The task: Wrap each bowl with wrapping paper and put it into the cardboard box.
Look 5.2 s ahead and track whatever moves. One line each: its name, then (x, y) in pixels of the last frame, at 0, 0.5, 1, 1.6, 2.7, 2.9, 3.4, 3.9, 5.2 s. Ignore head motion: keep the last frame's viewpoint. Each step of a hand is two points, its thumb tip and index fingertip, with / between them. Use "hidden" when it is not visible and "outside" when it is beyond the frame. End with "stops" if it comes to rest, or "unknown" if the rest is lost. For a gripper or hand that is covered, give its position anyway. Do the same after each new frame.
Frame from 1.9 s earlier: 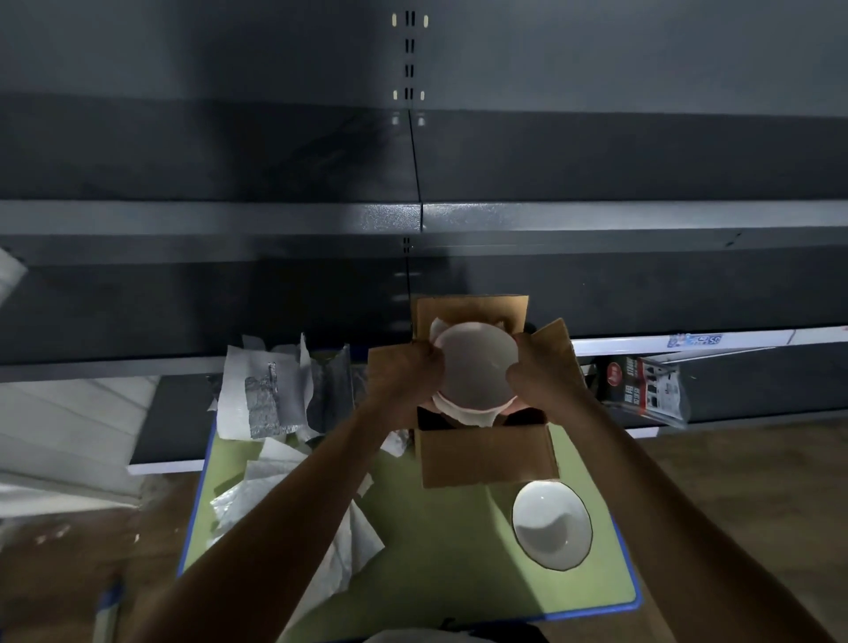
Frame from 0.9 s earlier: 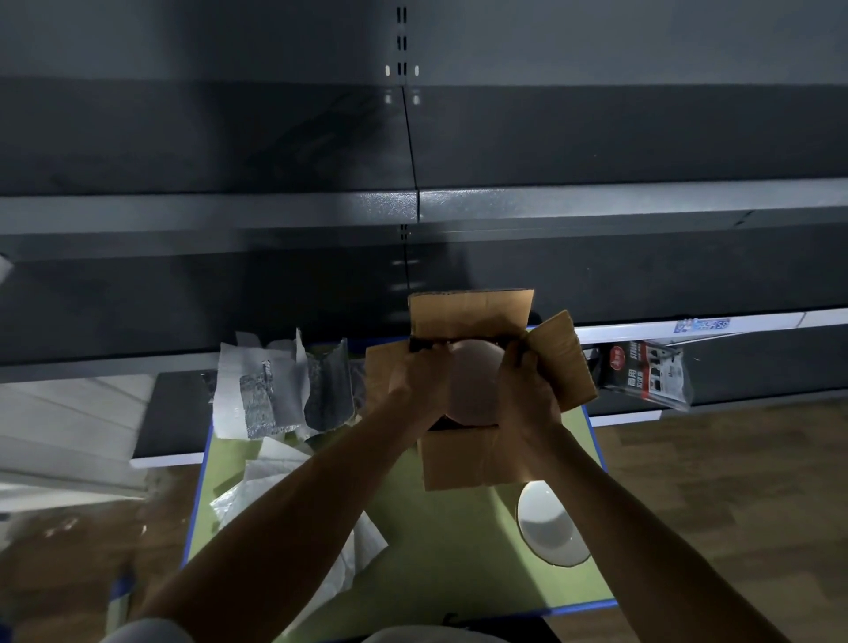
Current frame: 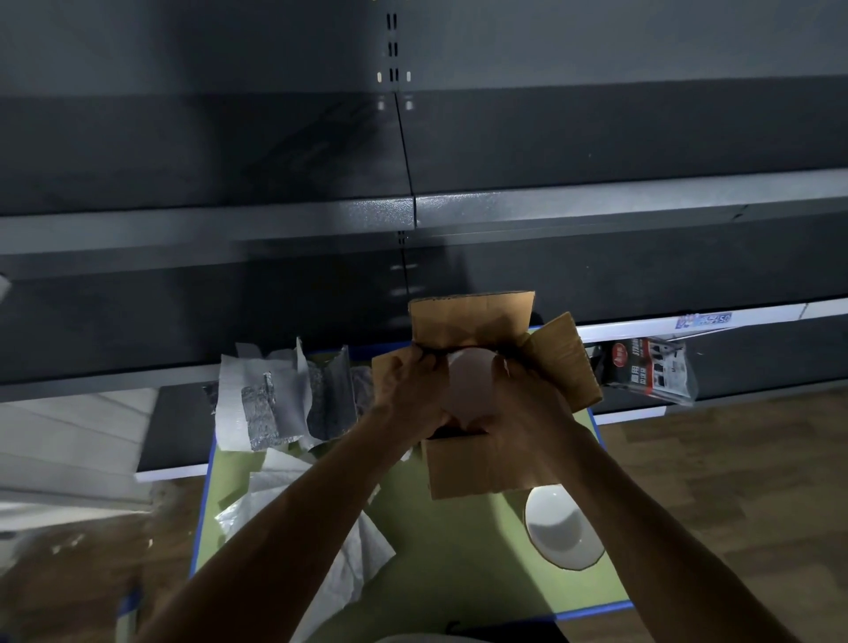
pale pink bowl in wrapping paper: (472, 384) (468, 387) (464, 389) (471, 403) stops
white bowl with dark rim: (564, 528) (564, 528) (564, 528) (564, 528) (564, 528) (564, 528) (564, 528) (564, 528) (615, 488)
white wrapping sheet: hidden hidden hidden (304, 571) (302, 563) (310, 539) (412, 509) (512, 494) (529, 470)

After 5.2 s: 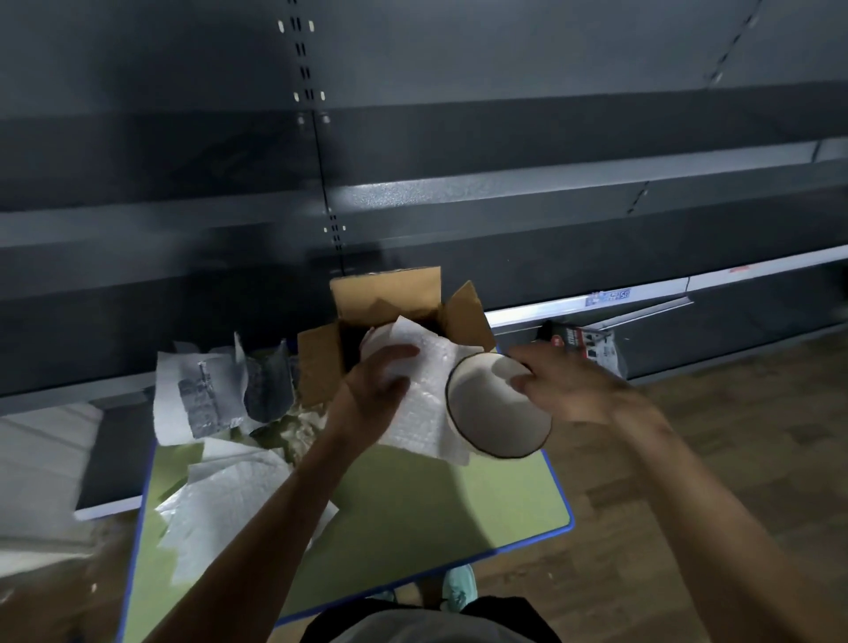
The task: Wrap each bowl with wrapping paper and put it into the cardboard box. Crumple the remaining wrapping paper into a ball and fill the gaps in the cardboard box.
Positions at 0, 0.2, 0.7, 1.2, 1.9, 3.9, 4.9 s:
white bowl with dark rim: (498, 404) (452, 385) (394, 387) (372, 360) (396, 335) (401, 356) (402, 356)
white wrapping sheet: (424, 394) (412, 423) (377, 438) (362, 408) (417, 373) hidden (415, 326)
left hand: (403, 378)/(414, 348) (388, 382)/(408, 357) (362, 373)/(367, 353) (343, 353)/(352, 340) (362, 333)/(363, 327) (386, 360)/(367, 324) (223, 483)/(222, 462)
right hand: (511, 376)/(503, 379) (472, 361)/(465, 346) (416, 364)/(430, 371) (395, 340)/(388, 347) (422, 317)/(416, 316) (419, 343)/(424, 329) (278, 451)/(262, 445)

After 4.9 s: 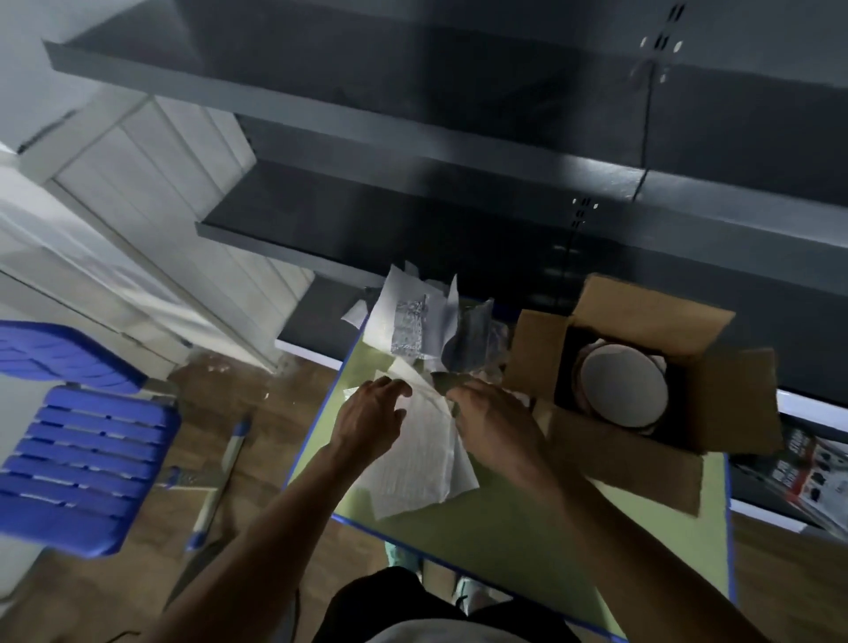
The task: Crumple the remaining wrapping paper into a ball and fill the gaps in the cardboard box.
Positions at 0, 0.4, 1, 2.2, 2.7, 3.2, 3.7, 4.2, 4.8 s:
white wrapping sheet: (416, 444) (416, 444) (419, 442) (660, 338) (694, 335) (694, 344) (681, 349) (689, 339) (667, 345)
left hand: (404, 409)/(409, 389) (404, 426)/(410, 388) (415, 399)/(424, 387) (612, 325)/(608, 300) (599, 333)/(610, 322) (612, 324)/(608, 332) (597, 361)/(596, 313) (584, 374)/(574, 349) (604, 388)/(590, 340)
right hand: (464, 413)/(451, 399) (441, 442)/(443, 410) (451, 413)/(455, 407) (686, 320)/(673, 301) (729, 325)/(709, 309) (709, 340)/(698, 327) (722, 344)/(705, 323) (713, 341)/(721, 350) (665, 351)/(659, 336)

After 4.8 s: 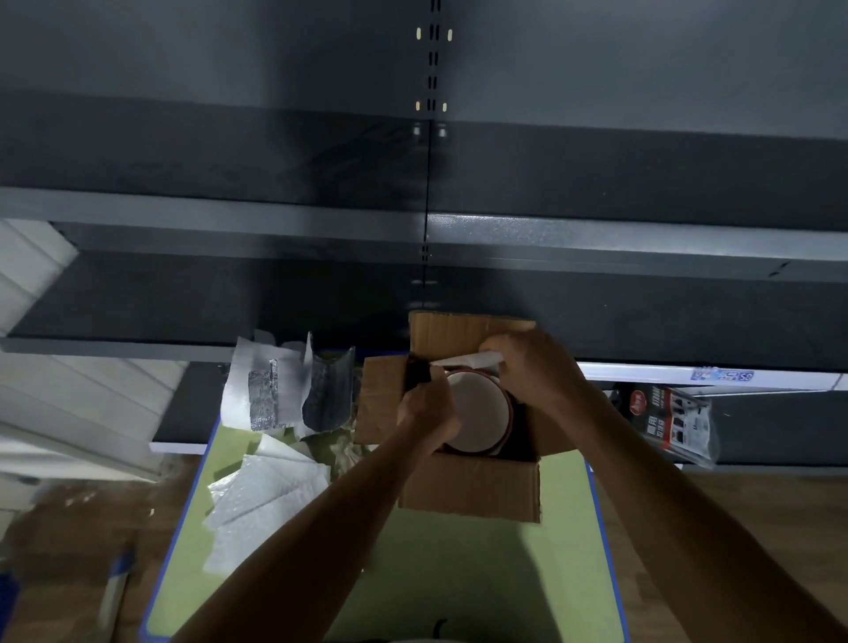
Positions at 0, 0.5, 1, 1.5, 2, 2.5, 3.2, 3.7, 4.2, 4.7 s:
white wrapping sheet: (474, 361) (465, 363) (468, 367) (462, 370) (459, 363) (468, 362) (465, 365) (462, 375) (476, 379) (500, 380)
left hand: (453, 409)/(434, 367) (449, 410)/(437, 366) (453, 412)/(438, 361) (452, 412)/(444, 372) (450, 414)/(441, 364) (452, 411)/(439, 358) (455, 399)/(439, 354) (452, 405)/(442, 369) (456, 395)/(445, 381) (448, 399)/(443, 368)
right hand: (484, 364)/(479, 351) (490, 361)/(485, 358) (486, 376)/(485, 376) (484, 368)/(484, 371) (478, 363)/(486, 365) (487, 367)/(495, 370) (487, 375)/(491, 381) (484, 378)/(483, 381) (501, 375)/(504, 379) (498, 371)/(508, 369)

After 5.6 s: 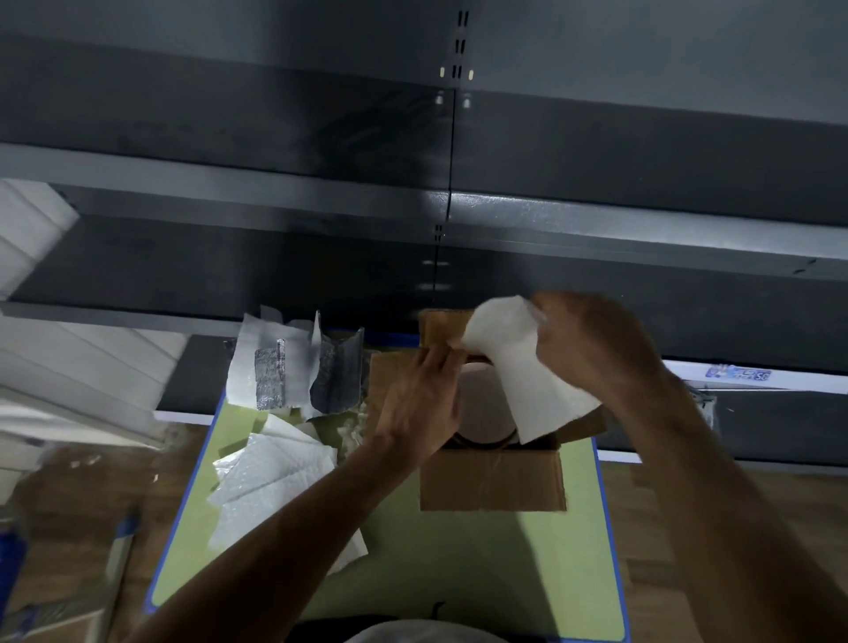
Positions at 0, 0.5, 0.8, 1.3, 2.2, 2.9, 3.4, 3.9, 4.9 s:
white wrapping sheet: (526, 367) (363, 398) (470, 356) (544, 377) (527, 402) (532, 430) (527, 408) stops
left hand: (467, 386)/(471, 344) (310, 355)/(317, 359) (390, 348)/(394, 329) (492, 403)/(514, 365) (488, 404)/(516, 364) (491, 374)/(504, 343) (503, 358)/(514, 358) (460, 370)/(465, 366) (292, 478)/(297, 466)
right hand: (546, 326)/(537, 315) (384, 354)/(392, 356) (496, 307)/(500, 313) (522, 337)/(541, 337) (529, 370)/(534, 358) (520, 379)/(519, 374) (531, 386)/(534, 386) (513, 368)/(514, 379) (330, 503)/(328, 457)

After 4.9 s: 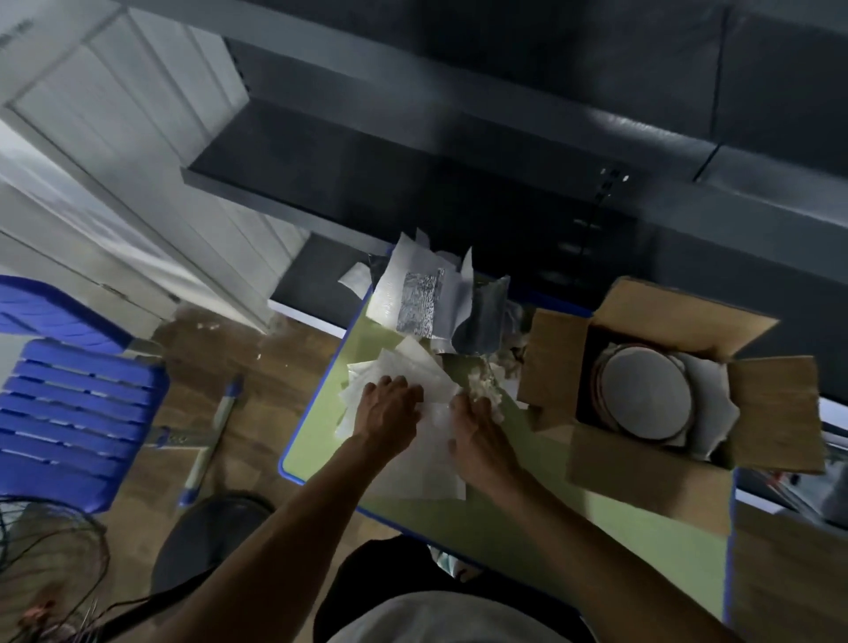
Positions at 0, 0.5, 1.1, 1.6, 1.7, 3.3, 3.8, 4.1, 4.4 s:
white wrapping sheet: (419, 447) (464, 395) (757, 414) outside outside (723, 393) (716, 390) (725, 384) (751, 375)
left hand: (419, 404)/(422, 394) (454, 345)/(461, 336) (667, 339)/(677, 327) (724, 378)/(726, 377) (716, 372)/(719, 375) (716, 364)/(722, 373) (716, 364)/(721, 362) (704, 379)/(732, 351) (662, 351)/(681, 344)
right hand: (451, 438)/(456, 395) (493, 382)/(507, 368) (794, 405)/(793, 382) outside outside (711, 387)/(710, 391) (687, 404)/(692, 401) (700, 407)/(691, 405) (721, 393)/(714, 383)

